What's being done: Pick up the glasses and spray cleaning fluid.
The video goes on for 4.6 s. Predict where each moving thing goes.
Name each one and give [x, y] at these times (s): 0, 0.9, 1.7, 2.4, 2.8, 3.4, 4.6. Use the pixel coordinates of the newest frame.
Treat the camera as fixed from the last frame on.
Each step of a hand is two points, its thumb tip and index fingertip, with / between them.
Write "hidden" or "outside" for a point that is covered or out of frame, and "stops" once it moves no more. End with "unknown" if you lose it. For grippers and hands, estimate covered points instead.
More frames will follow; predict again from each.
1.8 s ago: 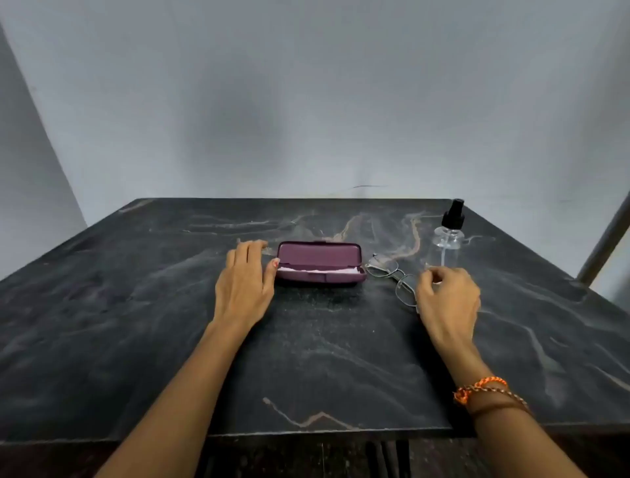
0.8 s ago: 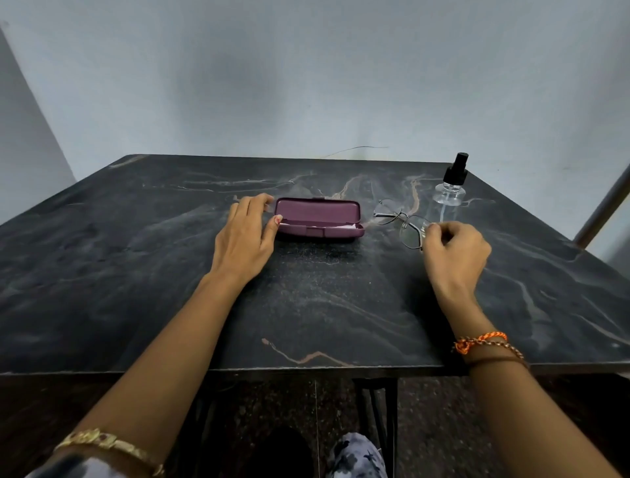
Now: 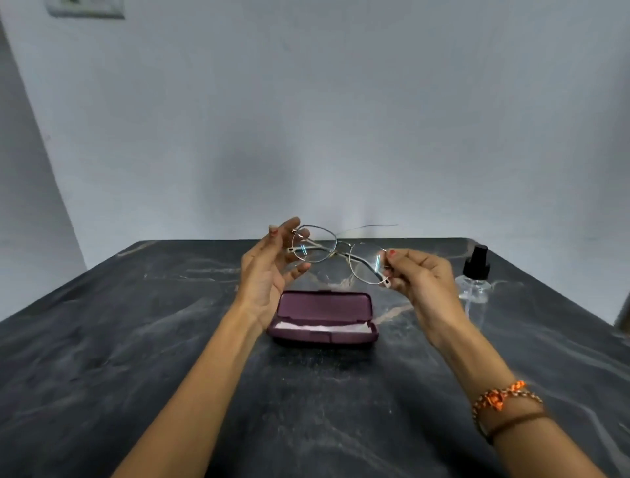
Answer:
wire-frame eyeglasses: [342, 252] [352, 257] [373, 244] [381, 253] [407, 255] [427, 230] [425, 242]
clear spray bottle with black nozzle: [472, 290] [472, 290] [472, 290] [472, 290] [472, 290] [472, 290] [470, 274]
left hand: [284, 229]/[300, 223] [296, 252]/[300, 247] [311, 237]/[316, 226] [318, 250]/[305, 230] [348, 259]/[335, 238] [378, 231]/[366, 221] [380, 242]/[374, 234]
right hand: [384, 253]/[375, 261] [413, 256]/[399, 257] [441, 228]/[429, 228] [446, 239]/[432, 237] [469, 235]/[453, 230] [433, 289]/[476, 236] [446, 279]/[471, 216]

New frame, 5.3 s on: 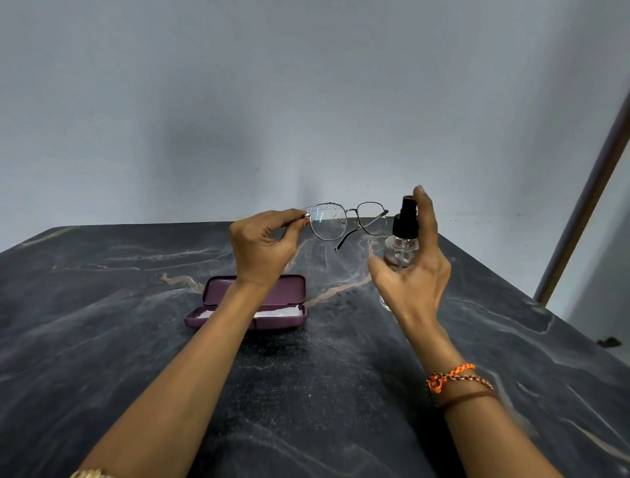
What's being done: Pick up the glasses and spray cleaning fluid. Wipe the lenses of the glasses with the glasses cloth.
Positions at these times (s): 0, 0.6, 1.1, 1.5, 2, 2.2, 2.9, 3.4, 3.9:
wire-frame eyeglasses: [351, 219] [349, 217] [350, 213] [347, 212] [330, 207] [286, 196] [232, 202] [235, 207] [236, 207]
clear spray bottle with black nozzle: [401, 252] [419, 256] [414, 261] [407, 268] stops
white glasses cloth: [266, 313] [266, 313] [266, 313] [266, 313] [266, 313] [266, 313] [266, 313] [262, 313] [289, 286]
left hand: [304, 219]/[297, 211] [302, 218]/[295, 209] [301, 215]/[295, 207] [298, 214]/[291, 205] [278, 207]/[269, 197] [232, 197]/[221, 189] [174, 205]/[163, 197] [176, 208]/[163, 200] [178, 209]/[163, 198]
right hand: [377, 255]/[417, 186] [396, 256]/[426, 200] [393, 260]/[444, 204] [380, 268]/[428, 213] [383, 252]/[441, 221] [372, 248]/[392, 225] [285, 312]/[298, 307] [289, 310]/[295, 308] [296, 264]/[289, 271]

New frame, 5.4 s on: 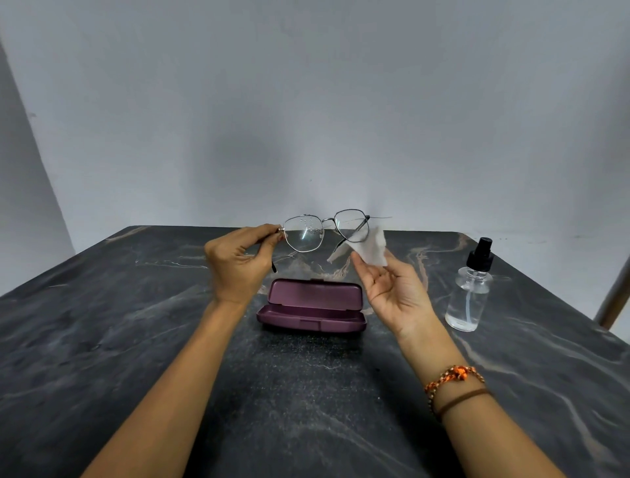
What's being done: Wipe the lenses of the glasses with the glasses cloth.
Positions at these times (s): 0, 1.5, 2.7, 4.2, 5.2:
wire-frame eyeglasses: [328, 229] [362, 255] stops
white glasses cloth: [364, 247] [383, 246] [388, 235] [388, 244] [390, 244]
left hand: [278, 234]/[272, 224] [312, 253]/[314, 249] [319, 251]/[317, 250] [316, 248]/[313, 249] [314, 245]/[313, 244]
right hand: [367, 249]/[366, 241] [387, 237]/[384, 240] [383, 242]/[392, 228] [378, 244]/[387, 233] [379, 238]/[389, 237]

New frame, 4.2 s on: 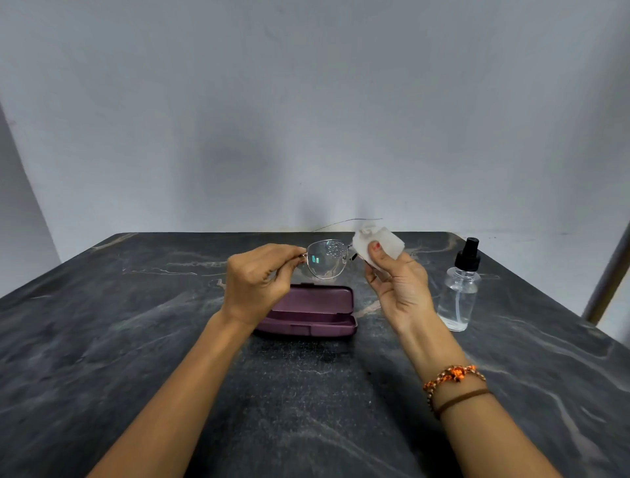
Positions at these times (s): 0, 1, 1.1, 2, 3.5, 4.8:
left hand: [304, 252]/[301, 253] [301, 249]/[300, 248] [302, 248]/[300, 248] [301, 252]/[299, 253] [291, 246]/[289, 249] [303, 252]/[301, 251]
right hand: [366, 246]/[375, 235] [367, 241]/[377, 239] [365, 243]/[375, 240] [365, 248]/[374, 241] [355, 254]/[364, 248] [370, 245]/[380, 236]

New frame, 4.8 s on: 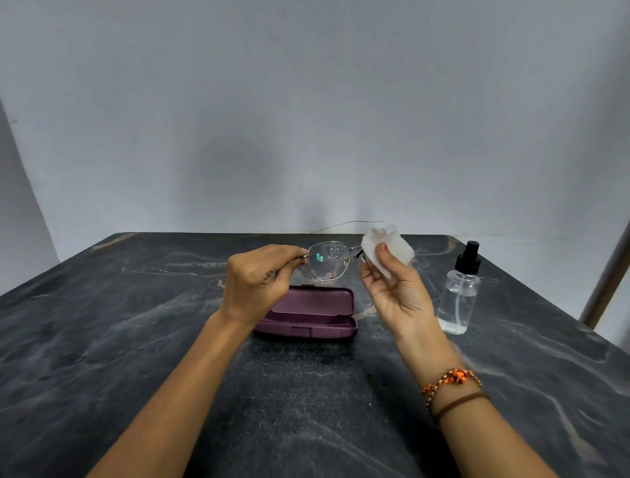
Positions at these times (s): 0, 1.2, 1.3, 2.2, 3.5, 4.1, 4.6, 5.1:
right hand: [371, 247]/[381, 239] [371, 253]/[377, 243] [368, 253]/[373, 241] [367, 251]/[377, 237] [363, 254]/[373, 238] [365, 256]/[376, 243] [385, 240]/[389, 240] [383, 243]/[383, 237]

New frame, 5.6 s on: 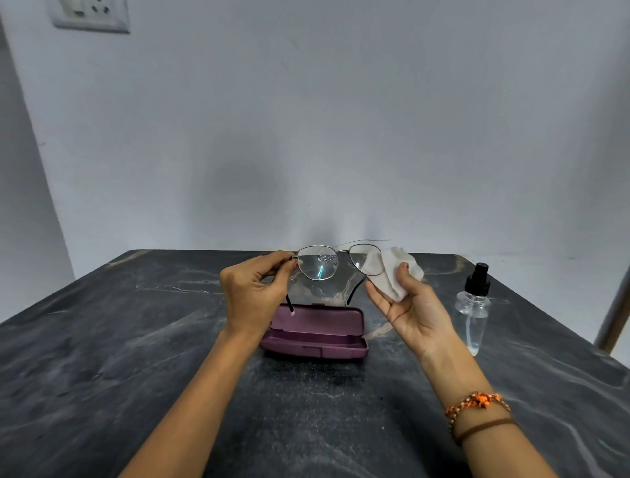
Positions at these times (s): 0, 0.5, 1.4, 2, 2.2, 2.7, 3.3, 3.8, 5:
wire-frame eyeglasses: [343, 260] [348, 249] [345, 243] [358, 259] [359, 258] [360, 257] [378, 262] [380, 257] [381, 272]
white glasses cloth: [392, 270] [361, 275] [358, 272] [354, 271] [360, 269] [353, 278] [354, 272] [358, 269] [352, 268]
left hand: [294, 264]/[288, 251] [301, 260]/[298, 252] [304, 260]/[301, 256] [315, 266]/[311, 266] [317, 264]/[313, 263] [317, 264]/[313, 263] [327, 269]/[325, 271] [324, 273]/[325, 270] [324, 266]/[322, 267]
right hand: [391, 263]/[384, 259] [368, 261]/[353, 258] [369, 262]/[348, 256] [358, 262]/[336, 250] [368, 262]/[357, 239] [349, 271]/[374, 272] [338, 278]/[346, 260] [348, 280]/[355, 251] [352, 270]/[345, 256]

